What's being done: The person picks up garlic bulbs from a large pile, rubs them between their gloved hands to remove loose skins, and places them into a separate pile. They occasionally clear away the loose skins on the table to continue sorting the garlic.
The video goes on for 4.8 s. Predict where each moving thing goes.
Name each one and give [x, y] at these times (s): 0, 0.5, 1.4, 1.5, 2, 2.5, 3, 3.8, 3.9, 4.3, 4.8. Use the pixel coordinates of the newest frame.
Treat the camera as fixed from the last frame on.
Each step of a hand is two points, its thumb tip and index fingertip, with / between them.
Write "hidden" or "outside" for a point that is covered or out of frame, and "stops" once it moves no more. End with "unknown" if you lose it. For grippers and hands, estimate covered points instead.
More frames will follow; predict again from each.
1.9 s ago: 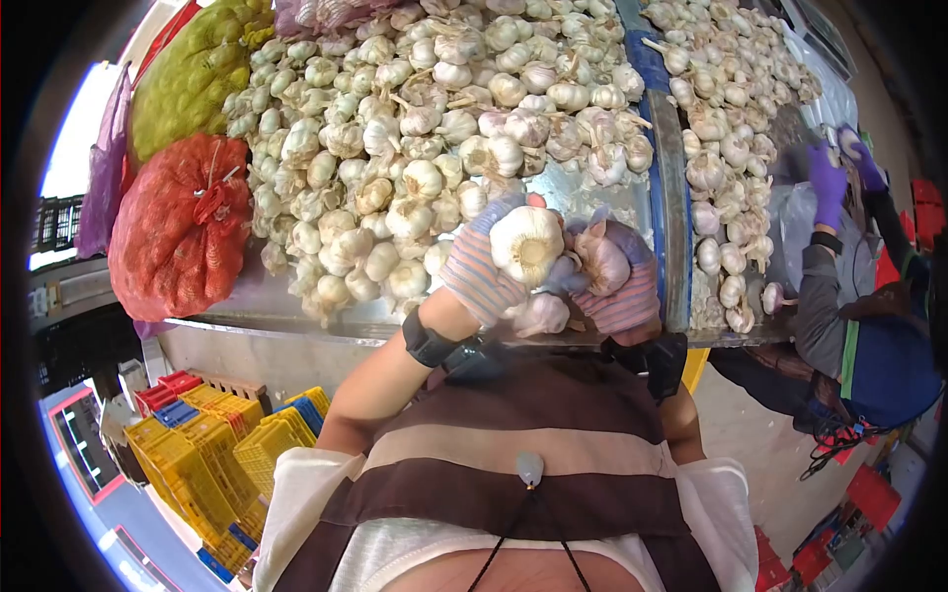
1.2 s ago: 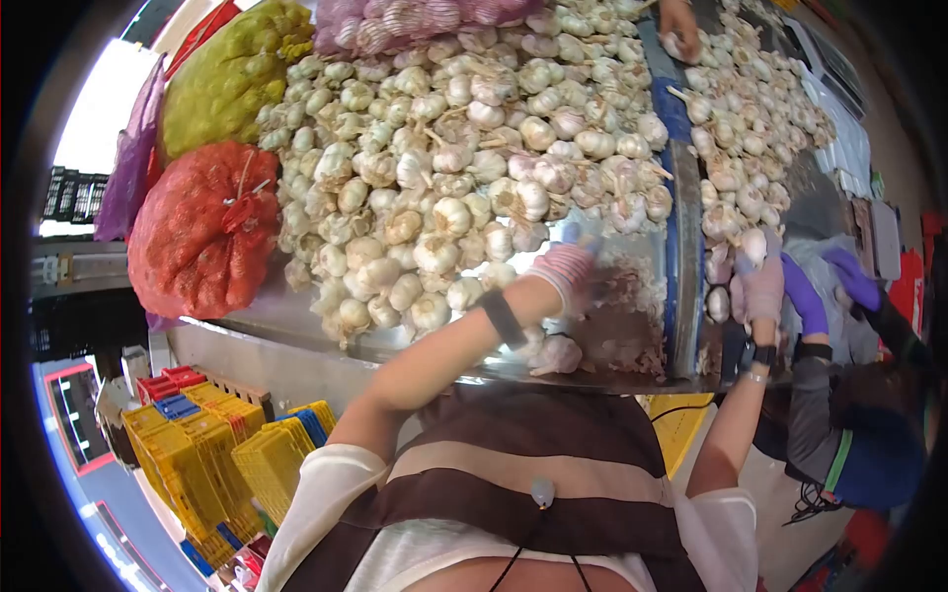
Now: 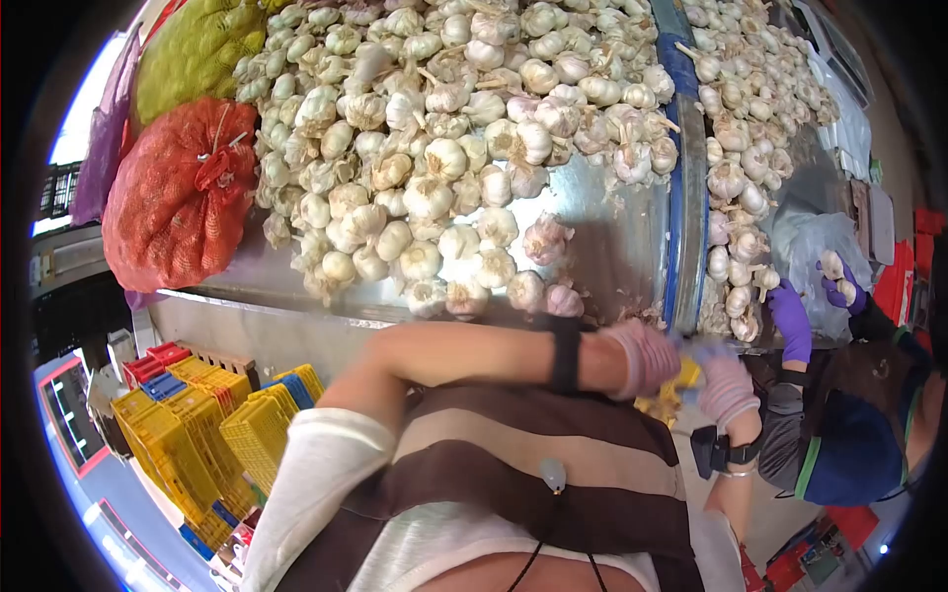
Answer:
white garlic bulb: [498, 226] [502, 233] [533, 233] [536, 235] [575, 241] hidden hidden hidden hidden hidden hidden
pink flaky garlic bulb: [545, 240] [551, 233] [603, 250] [602, 253] [599, 257] hidden hidden hidden hidden hidden hidden
white garlic bulb: [495, 185] [495, 185] [495, 185] [495, 185] [495, 185] [496, 185] [461, 226] [496, 248] [500, 268] [503, 272] [517, 288]
white garlic bulb: [530, 144] [530, 144] [530, 144] [530, 144] [530, 144] [530, 144] [536, 154] [529, 214] [526, 221] [531, 226] [549, 231]
left hand: [642, 376]/[642, 364] [513, 246]/[509, 220] [508, 171]/[540, 198] [512, 174]/[543, 201] [575, 214]/[575, 196] [507, 214]/[503, 178] [444, 160]/[472, 185] [530, 261]/[535, 178] [527, 266]/[537, 191] [533, 265]/[541, 202] [537, 234]/[561, 202]
right hand: [687, 386]/[684, 353] [559, 255]/[540, 224] [615, 224]/[594, 220] [601, 236]/[589, 220] [563, 265]/[580, 206] [647, 205]/[657, 167] [527, 180]/[534, 137] [545, 251]/[550, 205] [545, 263]/[548, 207] [548, 269]/[548, 217] [582, 252]/[581, 197]

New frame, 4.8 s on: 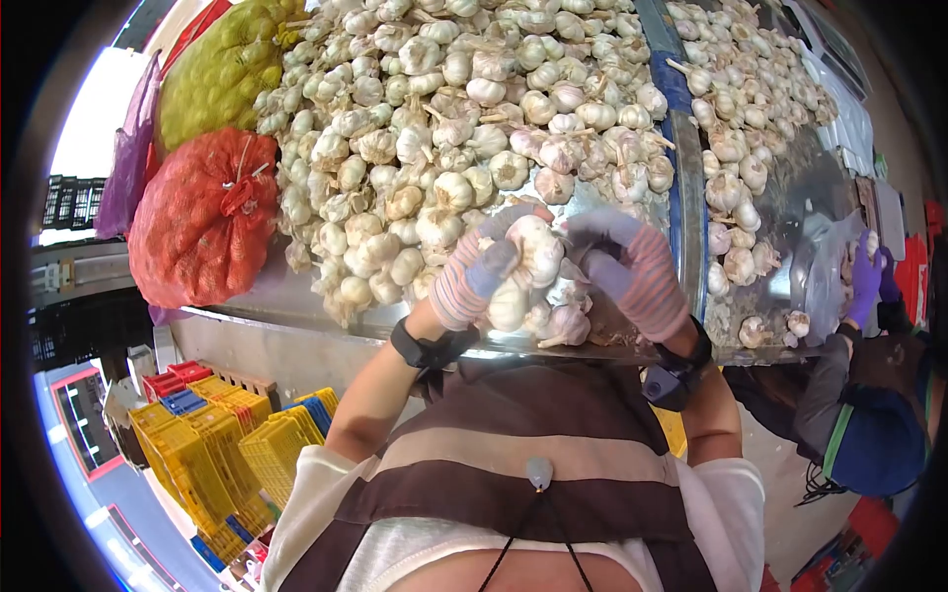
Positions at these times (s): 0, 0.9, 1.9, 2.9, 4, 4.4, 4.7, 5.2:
pinkish garlic bulb: [567, 326] [567, 326] [567, 326] [605, 245] [574, 262] [737, 250] hidden hidden
white garlic bulb: [538, 250] [592, 273] hidden hidden hidden hidden hidden hidden
white garlic bulb: hidden [520, 214] [515, 221] [526, 255] [548, 250] [745, 207] [745, 207] hidden
pinkish garlic bulb: [554, 185] [554, 185] [554, 185] [554, 185] [554, 185] [556, 187] [556, 216] [554, 268]
pinkish white garlic bulb: hidden hidden hidden [561, 154] [561, 154] [561, 154] [561, 153] [572, 192]
left hand: [523, 253]/[549, 224] [560, 265]/[571, 232] [545, 234]/[544, 204] [514, 209]/[537, 216] [543, 217]/[543, 196] [557, 213]/[547, 190] [575, 238]/[575, 216] [543, 274]/[546, 261]
right hand: [571, 269]/[567, 218] [567, 309]/[592, 236] [683, 262]/[680, 237] [638, 225]/[592, 219] [565, 285]/[561, 238] [722, 220]/[750, 199] [568, 180]/[575, 150] [571, 203]/[569, 182]

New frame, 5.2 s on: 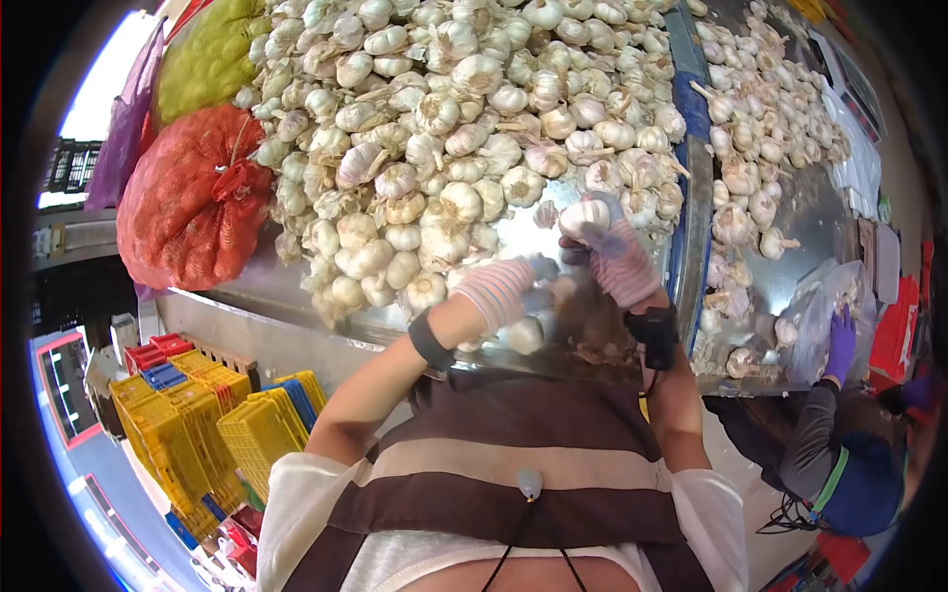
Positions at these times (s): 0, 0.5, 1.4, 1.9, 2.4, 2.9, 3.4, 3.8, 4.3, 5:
pinkish garlic bulb: [554, 289] [579, 272] [606, 277] hidden hidden hidden hidden hidden hidden hidden
pinkish white garlic bulb: [585, 222] [639, 271] [647, 293] hidden hidden hidden hidden hidden hidden hidden
white garlic bulb with brown root: [521, 185] [521, 185] [521, 185] [522, 189] [513, 241] [541, 246] [510, 262] [544, 284] [725, 227] hidden
cream garlic bulb: [545, 160] [545, 160] [545, 160] [545, 160] [541, 177] [583, 244] [729, 244] hidden hidden hidden
garlic bulb with brownish skin: hidden hidden hidden hidden hidden hidden hidden [488, 203] [488, 203] [519, 227]
left hand: [542, 295]/[546, 280] [591, 294]/[600, 274] [599, 276]/[608, 255] [541, 215]/[533, 189] [501, 257]/[504, 221] [556, 283]/[540, 221] [456, 217]/[514, 211] [525, 234]/[564, 250] [473, 247]/[446, 208] [460, 266]/[421, 213]
right hand: [581, 228]/[580, 203] [614, 287]/[632, 236] [651, 287]/[661, 251] [639, 302]/[640, 270] [530, 200]/[535, 176] [603, 224]/[575, 210] [708, 244]/[711, 237] [576, 295]/[591, 250] [699, 244]/[719, 229] [520, 244]/[515, 202]

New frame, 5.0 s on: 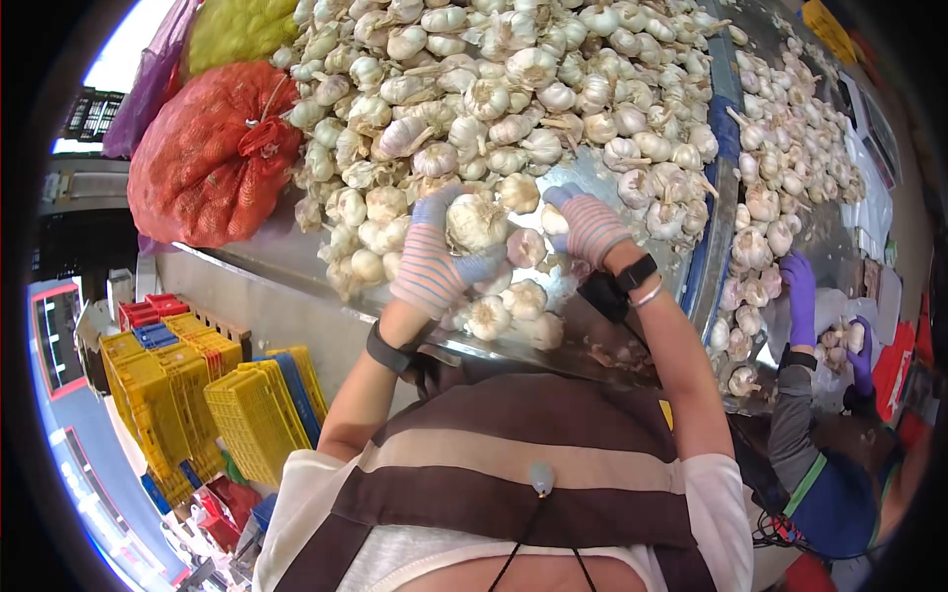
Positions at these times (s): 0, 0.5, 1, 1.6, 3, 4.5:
large cream garlic bulb: [476, 222] [508, 240] [634, 330] hidden hidden hidden
garlic bulb with brownish skin: [555, 222] [599, 271] [727, 303] [761, 283] hidden hidden
white garlic bulb: hidden hidden [527, 248] [527, 248] [582, 293] hidden
tan garlic bulb: [517, 194] [517, 194] [517, 194] [517, 194] [734, 297] hidden
left hand: [499, 250]/[466, 193] [526, 277]/[498, 208] [631, 369]/[642, 298] [563, 317]/[572, 288] [612, 343]/[606, 271] [498, 294]/[506, 274]
right hand: [552, 239]/[551, 198] [620, 249]/[587, 235] [748, 291]/[725, 272] [745, 268]/[761, 259] [759, 262]/[736, 263] [575, 305]/[575, 277]

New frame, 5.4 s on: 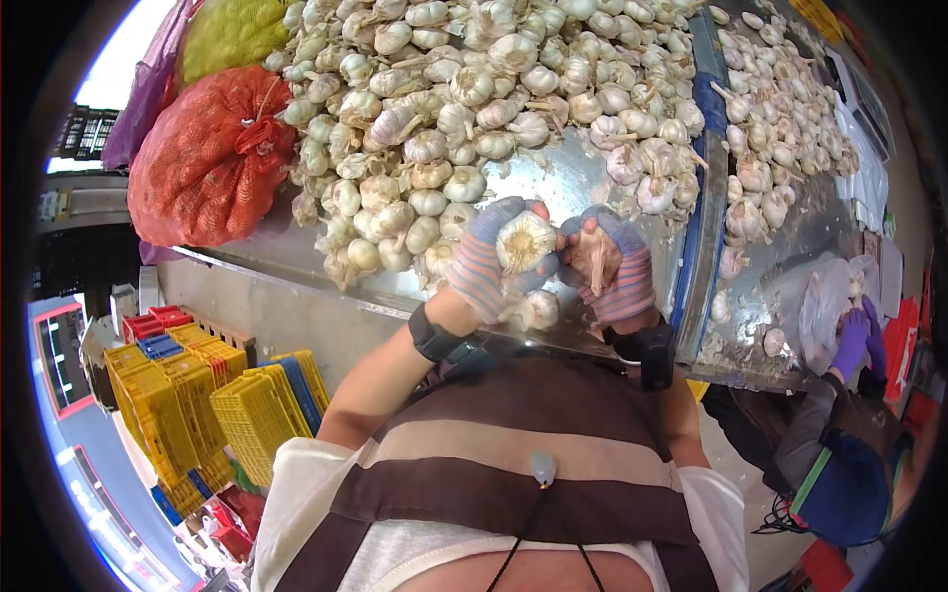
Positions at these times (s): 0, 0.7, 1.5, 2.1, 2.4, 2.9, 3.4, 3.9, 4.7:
white garlic bulb: [526, 243] [740, 239] hidden hidden hidden hidden hidden hidden hidden
tan garlic bulb with stem: [595, 255] [733, 264] hidden hidden hidden hidden hidden hidden hidden
large white garlic bulb: hidden [491, 299] [514, 255] [539, 238] [607, 278] [751, 255] hidden hidden hidden
small white garlic bulb: [538, 309] [538, 309] [585, 253] hidden hidden hidden hidden hidden hidden
pinkish white garlic bulb: [625, 164] [625, 164] [625, 164] [625, 164] [625, 164] [625, 164] [622, 181] [595, 200] [555, 201]
white garlic bulb: hidden hidden hidden hidden hidden [677, 127] [669, 128] [737, 371] hidden
left hand: [508, 198]/[541, 215] [516, 313]/[500, 282] [483, 228]/[536, 215] [497, 183]/[564, 222] [624, 263]/[631, 280] [626, 222]/[628, 190] [635, 170]/[639, 163] [590, 158]/[619, 175] [551, 164]/[566, 164]
right hand: [619, 218]/[593, 225] [720, 250]/[739, 223] [606, 238]/[570, 235] [665, 397]/[671, 345] [592, 291]/[612, 234] [743, 238]/[752, 231] [658, 136]/[666, 123] [748, 366]/[761, 321] [650, 228]/[656, 205]

